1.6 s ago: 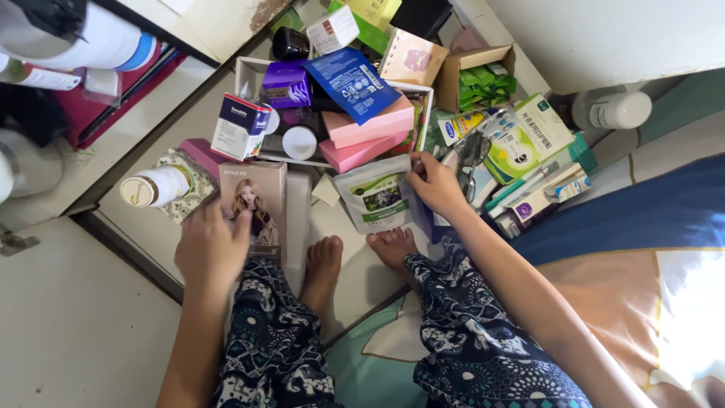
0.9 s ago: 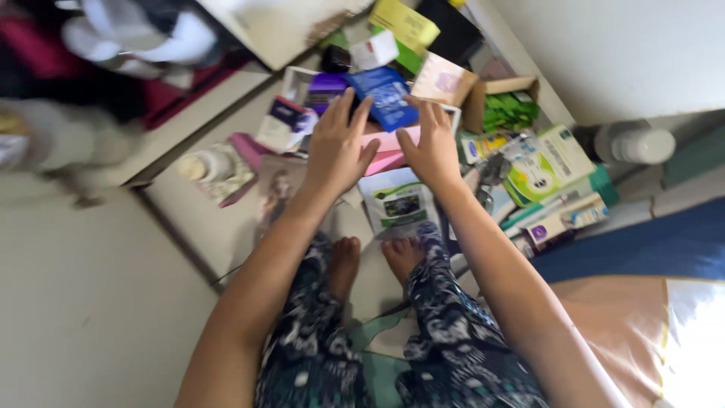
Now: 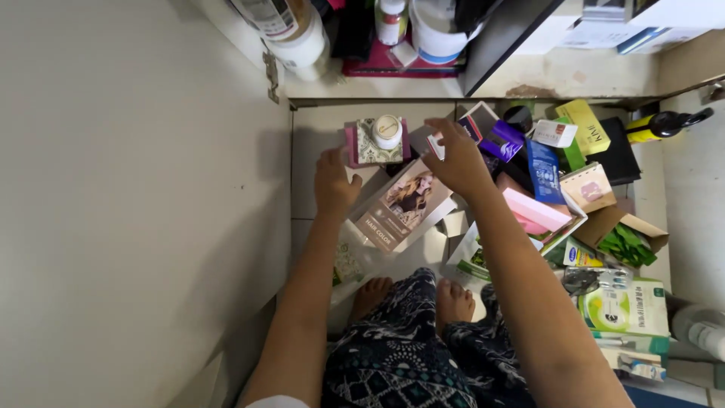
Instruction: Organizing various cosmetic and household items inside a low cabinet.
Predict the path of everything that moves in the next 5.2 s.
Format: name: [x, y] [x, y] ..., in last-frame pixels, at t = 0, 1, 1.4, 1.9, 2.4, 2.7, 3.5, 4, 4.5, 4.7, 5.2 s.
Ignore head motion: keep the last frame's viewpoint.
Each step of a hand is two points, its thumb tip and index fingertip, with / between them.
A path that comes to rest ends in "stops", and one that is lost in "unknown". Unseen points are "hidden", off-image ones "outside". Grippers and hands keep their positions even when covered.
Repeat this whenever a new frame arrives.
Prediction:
small white bottle with gold cap: [387, 131] [386, 137] [484, 171] [468, 181] [462, 184] [463, 198] stops
white and green patterned box: [377, 143] [366, 153] [357, 155] [334, 159] [328, 154] stops
magenta pink box: [355, 147] [352, 162] [379, 152] [353, 144] [345, 143] [343, 148] [333, 164] stops
black eyelash curler box: hidden hidden [387, 148] [387, 148] [387, 148] [387, 148] [404, 165] [403, 165] stops
left hand: [354, 174]/[345, 151] [357, 168]/[342, 135] [354, 179]/[333, 144] [349, 179]/[313, 161] [343, 174]/[306, 160] [350, 186]/[300, 163] [394, 160]/[406, 143] [389, 163]/[405, 145] [389, 161]/[404, 145] [387, 158]/[406, 141] [392, 152]/[409, 140]
right hand: [427, 155]/[432, 121] [389, 146]/[389, 119] [489, 175]/[501, 153] [476, 187]/[489, 172] [479, 192]/[488, 175] [478, 186]/[488, 172] [430, 184]/[440, 150] [433, 190]/[440, 156] [436, 196]/[439, 160] stops

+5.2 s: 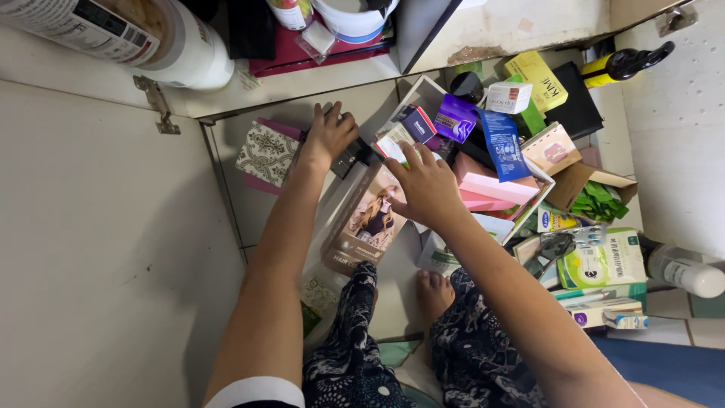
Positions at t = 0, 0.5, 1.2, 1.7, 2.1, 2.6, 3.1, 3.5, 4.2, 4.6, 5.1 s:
black eyelash curler box: [347, 153] [344, 148] [343, 139] [344, 138] [340, 144] [365, 132] [628, 142] outside outside outside outside
left hand: [338, 139]/[354, 122] [334, 141]/[355, 118] [345, 114]/[351, 104] [339, 114]/[354, 98] [323, 119]/[329, 102] [309, 167]/[307, 96] [537, 187]/[546, 121] outside outside outside outside
right hand: [393, 201]/[388, 160] [394, 203]/[389, 160] [397, 207]/[392, 164] [400, 204]/[395, 166] [398, 200]/[400, 163] [421, 167]/[431, 132] [655, 145]/[648, 116] outside outside outside outside

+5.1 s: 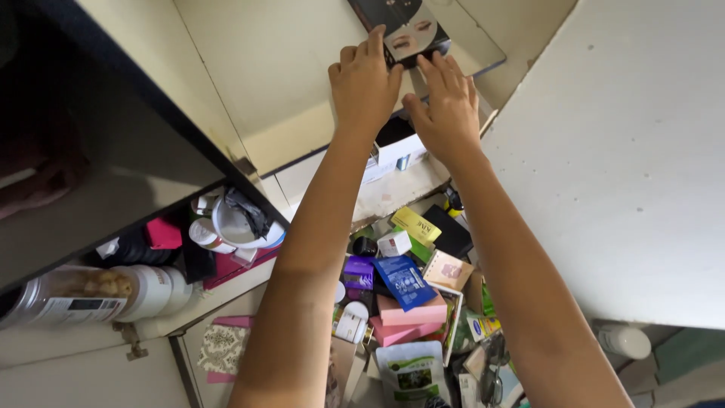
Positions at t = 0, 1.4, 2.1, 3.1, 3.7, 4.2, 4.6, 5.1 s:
white and green patterned box: [223, 348] [223, 348] [223, 348] [211, 382] [232, 371] [250, 354] [259, 345] [279, 349]
magenta pink box: [228, 356] [228, 356] [228, 356] [228, 356] [228, 356] [228, 356] [228, 356] outside
right hand: [410, 99]/[424, 58] [377, 65]/[380, 43] [344, 311]/[346, 282] [316, 346]/[310, 322] [316, 343]/[314, 320] stops

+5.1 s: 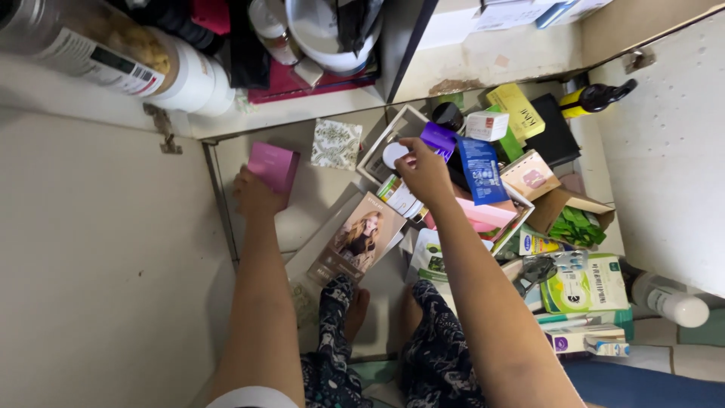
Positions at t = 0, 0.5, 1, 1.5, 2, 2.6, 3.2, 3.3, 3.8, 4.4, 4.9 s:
white and green patterned box: [336, 145] [336, 145] [336, 145] [336, 145] [336, 145] [336, 145] [336, 145] [336, 145] [336, 145] [336, 145] [354, 128]
magenta pink box: [273, 171] [301, 161] [640, 203] outside outside outside outside outside hidden hidden hidden
left hand: [292, 187]/[239, 165] [304, 193]/[269, 145] [561, 230]/[685, 129] outside outside outside outside outside outside [349, 148]/[317, 134] [358, 149]/[337, 129]
right hand: [398, 161]/[402, 141] [397, 154]/[411, 129] [714, 256]/[691, 175] outside outside outside outside outside outside [457, 139]/[456, 127] [460, 150]/[457, 140]

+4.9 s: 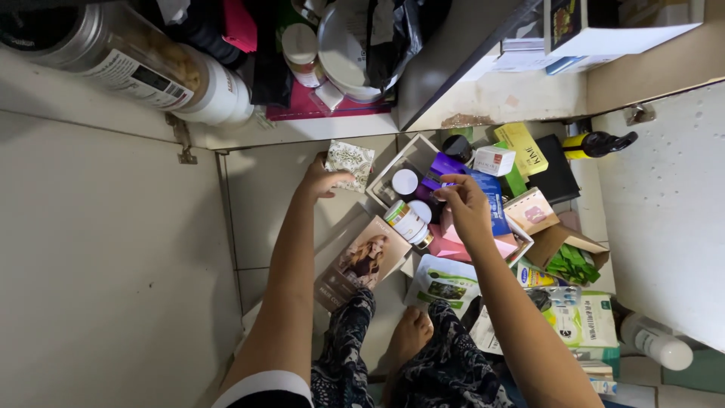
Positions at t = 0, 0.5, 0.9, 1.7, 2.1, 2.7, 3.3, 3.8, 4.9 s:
white and green patterned box: [349, 165] [342, 175] [386, 213] outside outside outside outside hidden outside
blue and white Sendifit box: hidden hidden [420, 204] outside outside outside outside outside outside
left hand: [352, 181]/[334, 158] [342, 185]/[325, 169] [359, 218]/[345, 177] [721, 181]/[669, 143] outside outside outside outside outside
right hand: [445, 191]/[443, 181] [440, 191]/[439, 181] [411, 232]/[418, 169] outside outside outside outside outside outside

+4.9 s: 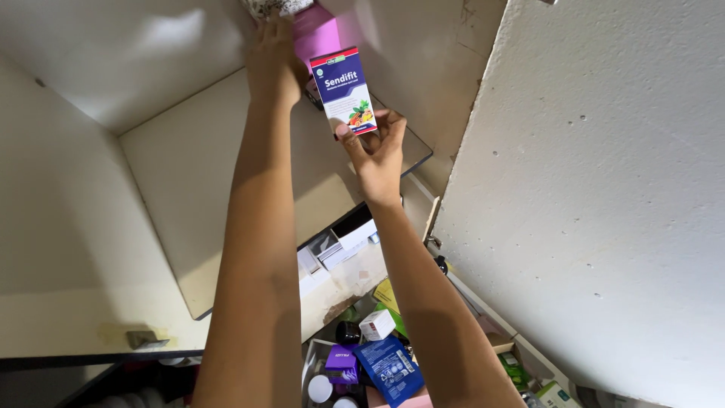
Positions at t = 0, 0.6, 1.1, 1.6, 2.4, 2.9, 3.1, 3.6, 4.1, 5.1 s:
white and green patterned box: [278, 7] outside outside outside outside hidden hidden hidden hidden hidden
blue and white Sendifit box: [343, 93] [348, 86] outside outside outside hidden hidden hidden hidden hidden
blue sachet: [391, 369] [391, 369] [391, 369] [391, 369] [391, 369] [391, 369] [391, 369] [391, 369] [391, 369] [378, 349]
left hand: [299, 65]/[289, 22] [304, 74]/[313, 64] outside outside outside unknown
right hand: [344, 129]/[372, 115] [345, 125]/[374, 113] [335, 123]/[361, 106] [338, 112]/[367, 94] [340, 112]/[370, 95] [344, 116]/[373, 95] [347, 133]/[366, 114] [385, 291]/[391, 272] [390, 336]/[396, 317] [400, 351]/[400, 340]

